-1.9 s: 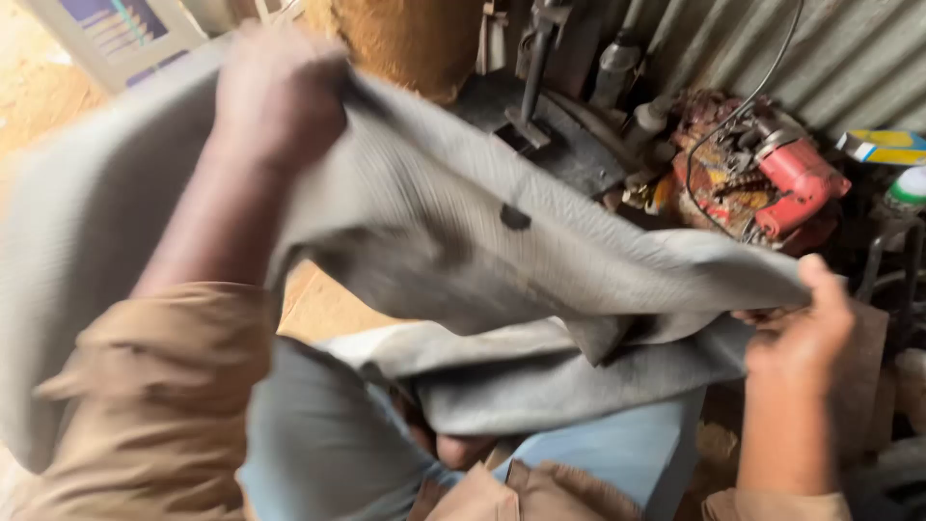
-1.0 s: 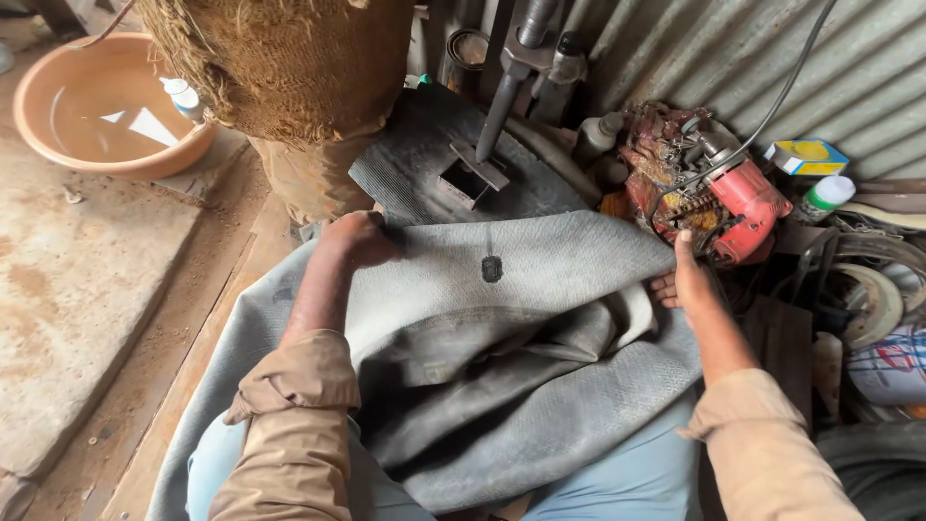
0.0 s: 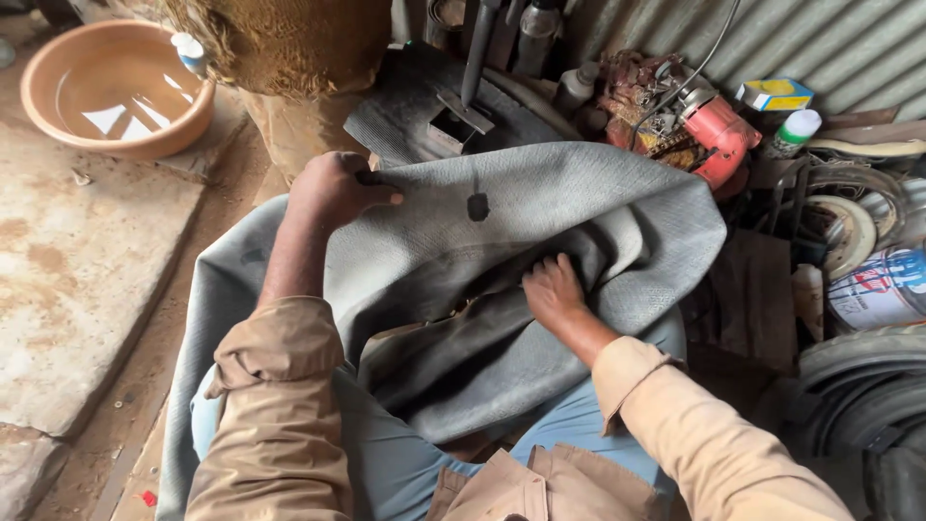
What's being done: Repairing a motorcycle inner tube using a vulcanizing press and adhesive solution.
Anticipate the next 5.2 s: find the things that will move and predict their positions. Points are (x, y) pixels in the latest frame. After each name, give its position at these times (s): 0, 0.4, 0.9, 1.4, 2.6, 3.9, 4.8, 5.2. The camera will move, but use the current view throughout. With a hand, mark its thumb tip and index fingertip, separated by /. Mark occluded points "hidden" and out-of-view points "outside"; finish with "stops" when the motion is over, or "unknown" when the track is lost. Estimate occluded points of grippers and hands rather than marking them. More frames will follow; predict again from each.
grey rubber inner tube: (463, 275) (470, 258) (472, 240) (462, 239) (477, 235) (488, 299) stops
black rubber mat: (420, 116) (420, 116) (420, 116) (420, 116) (420, 116) (459, 140) (470, 142) (467, 149)
left hand: (397, 201)/(366, 180) (382, 180)/(355, 159) (449, 200)/(419, 167) (441, 207)/(405, 147) (447, 206)/(417, 144) (442, 194)/(429, 213) (476, 207)/(477, 214) (439, 205)/(437, 213)
right hand: (534, 283)/(534, 275) (549, 380)/(558, 375) (494, 290)/(505, 285) (447, 159)/(475, 100) outside (557, 181)/(562, 140) (533, 194)/(558, 174) (519, 218)/(561, 175)

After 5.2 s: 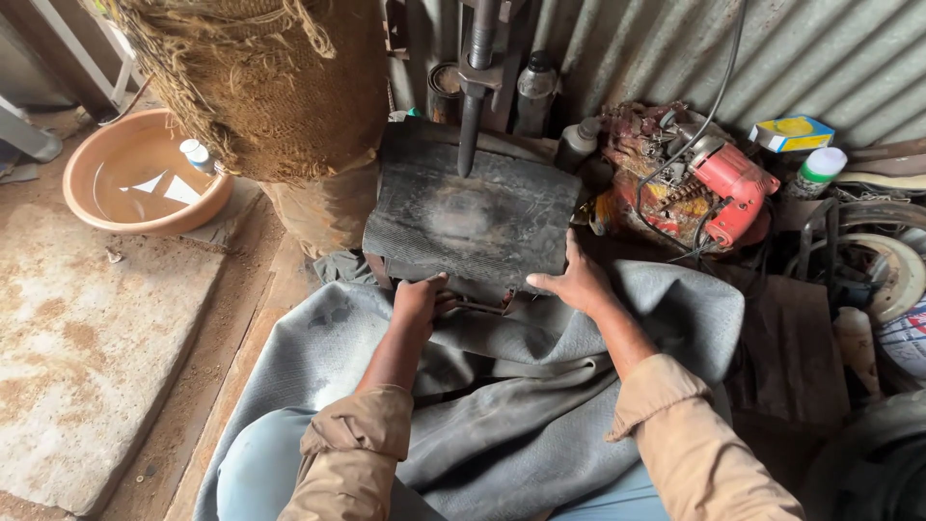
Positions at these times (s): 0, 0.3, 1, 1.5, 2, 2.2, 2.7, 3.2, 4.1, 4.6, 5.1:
grey rubber inner tube: (499, 391) (499, 391) (499, 391) (488, 387) (505, 397) (498, 408) (492, 395) (494, 411) (450, 434) (435, 445) (438, 447)
left hand: (446, 272)/(445, 279) (454, 274)/(456, 277) (443, 268)/(440, 264) (373, 301)/(387, 276) (380, 336)/(368, 314) (355, 348)/(350, 333) (358, 393)/(350, 386) (439, 432)/(430, 367) (440, 404)/(427, 401) (434, 398)/(424, 390) (382, 375)/(373, 376)
right hand: (531, 281)/(574, 229) (522, 258)/(565, 215) (541, 241)/(563, 228) (558, 317)/(564, 288) (599, 386)/(620, 371) (594, 439)/(594, 388) (544, 419)/(540, 385) (541, 431)/(533, 416) (460, 413)/(466, 397) (465, 405)/(466, 393) (466, 415)/(472, 382)

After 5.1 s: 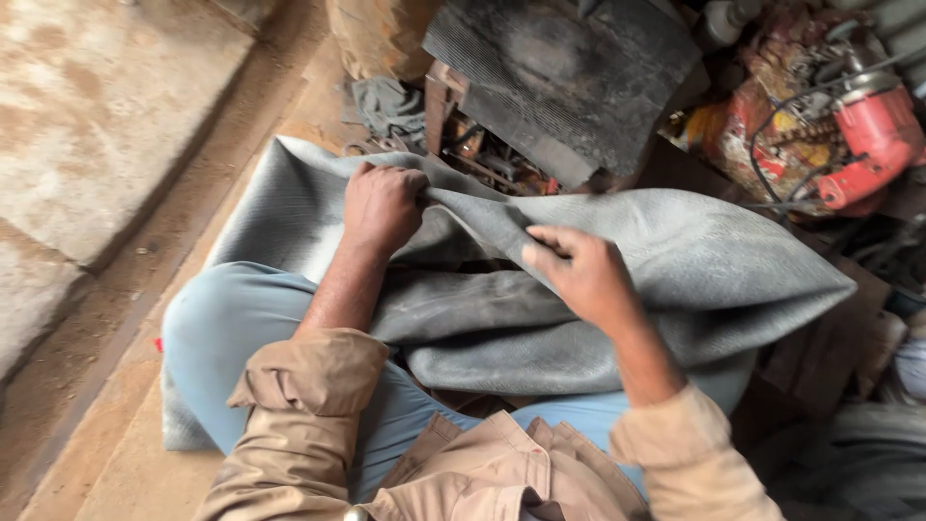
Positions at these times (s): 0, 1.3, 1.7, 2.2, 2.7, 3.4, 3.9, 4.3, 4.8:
grey rubber inner tube: (499, 275) (525, 157) (517, 159) (510, 164) (510, 131) (519, 157) (524, 153) (524, 157) (528, 142)
left hand: (430, 197)/(421, 194) (475, 12)/outside (423, 38)/(377, 1) (396, 236)/(350, 154) (319, 62)/(326, 32) outside outside (528, 3)/outside outside
right hand: (525, 257)/(535, 229) (620, 82)/(651, 64) (609, 78)/(635, 63) (615, 74)/(639, 67) (632, 54)/(650, 44) (620, 44)/(652, 42) (611, 57)/(643, 59) (615, 47)/(644, 61) (611, 38)/(644, 41)

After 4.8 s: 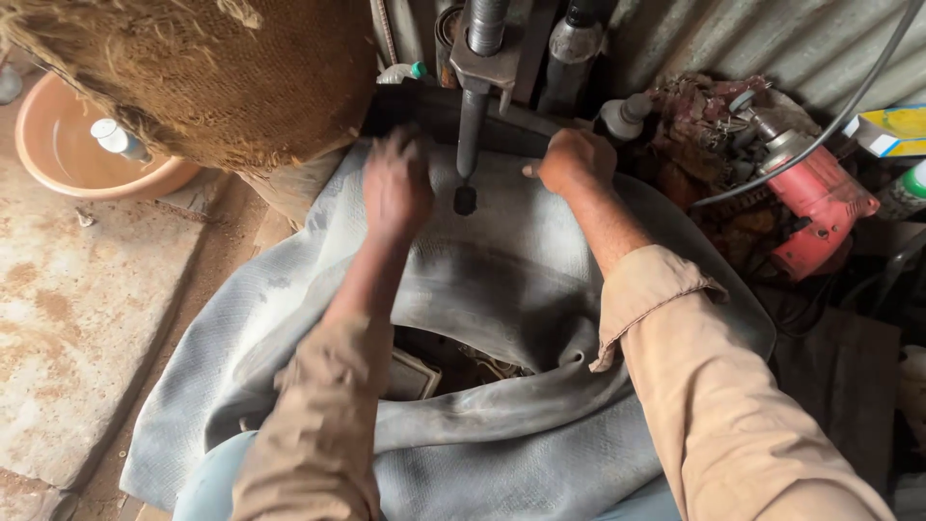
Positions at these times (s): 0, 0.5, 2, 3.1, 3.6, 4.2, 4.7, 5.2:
grey rubber inner tube: (470, 289) (471, 298) (476, 308) (455, 300) (459, 300) (460, 305) (463, 314) (478, 294)
left hand: (423, 161)/(428, 141) (481, 225)/(452, 169) (490, 223)/(455, 166) (386, 190)/(330, 177) (361, 173)/(355, 174) (418, 186)/(408, 146) (472, 222)/(448, 175) (483, 219)/(439, 168)
right hand: (525, 172)/(560, 163) (526, 177)/(561, 170) (462, 364)/(456, 366) (477, 215)/(474, 174) (468, 222)/(482, 175) (458, 226)/(486, 168) (475, 242)/(481, 199) (505, 122)/(503, 120)

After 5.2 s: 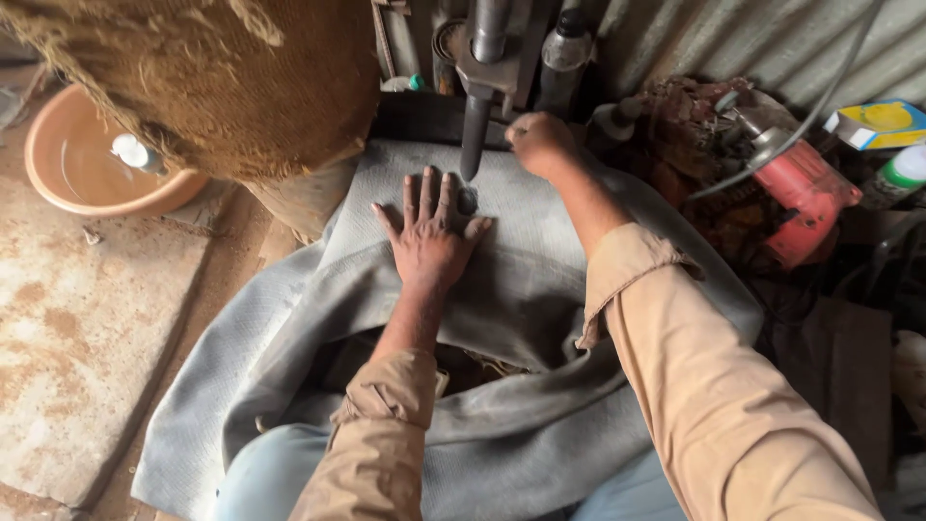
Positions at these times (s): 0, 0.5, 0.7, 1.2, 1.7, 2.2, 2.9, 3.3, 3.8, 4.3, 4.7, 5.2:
grey rubber inner tube: (485, 297) (482, 302) (479, 304) (479, 311) (477, 315) (479, 313) (474, 315) (480, 313) (480, 308) stops
left hand: (490, 222)/(447, 174) (491, 224)/(443, 174) (491, 224)/(439, 175) (492, 226)/(447, 178) (479, 221)/(465, 176) (478, 213)/(456, 170) (497, 229)/(461, 175) (499, 225)/(461, 173) (499, 218)/(463, 165) (498, 219)/(459, 166) (484, 220)/(451, 159) outside/(453, 13)
right hand: (508, 131)/(507, 129) (488, 168)/(489, 178) (501, 177)/(496, 179) (509, 140)/(518, 141) (491, 225)/(493, 181) (487, 240)/(489, 194) (497, 218)/(505, 184) (490, 162)/(503, 153) (507, 207)/(505, 183) (498, 238)/(493, 186) (494, 251)/(496, 178) (489, 252)/(492, 179)

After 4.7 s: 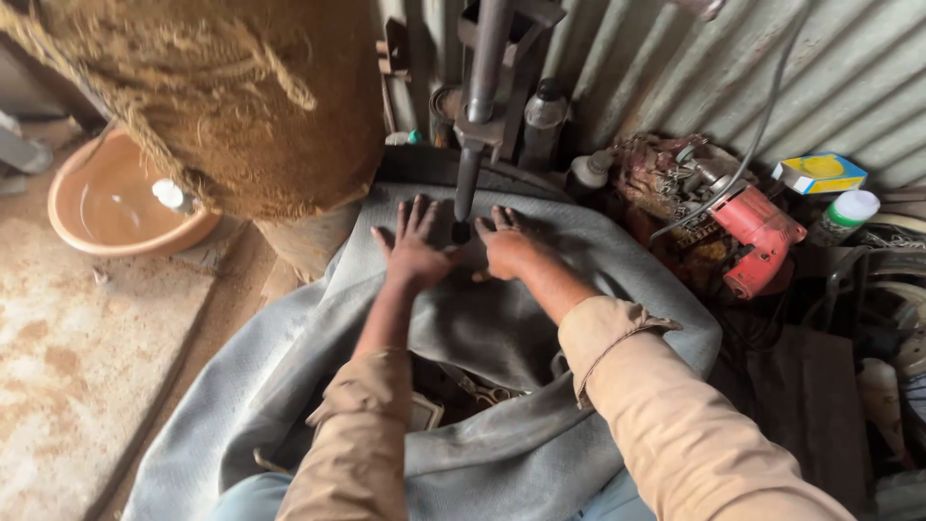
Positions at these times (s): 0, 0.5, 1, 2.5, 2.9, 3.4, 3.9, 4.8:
grey rubber inner tube: (463, 326) (466, 329) (472, 330) (440, 328) (447, 331) (452, 330) stops
hollow metal block with crossbar: hidden hidden hidden (379, 262) (391, 263) (391, 267) (399, 262) (391, 261)
left hand: (465, 252)/(435, 200) outside/(433, 80) outside/(427, 34) (415, 272)/(332, 234) (432, 284)/(331, 234) (423, 302)/(323, 261) (420, 288)/(349, 242) (414, 279)/(388, 258)

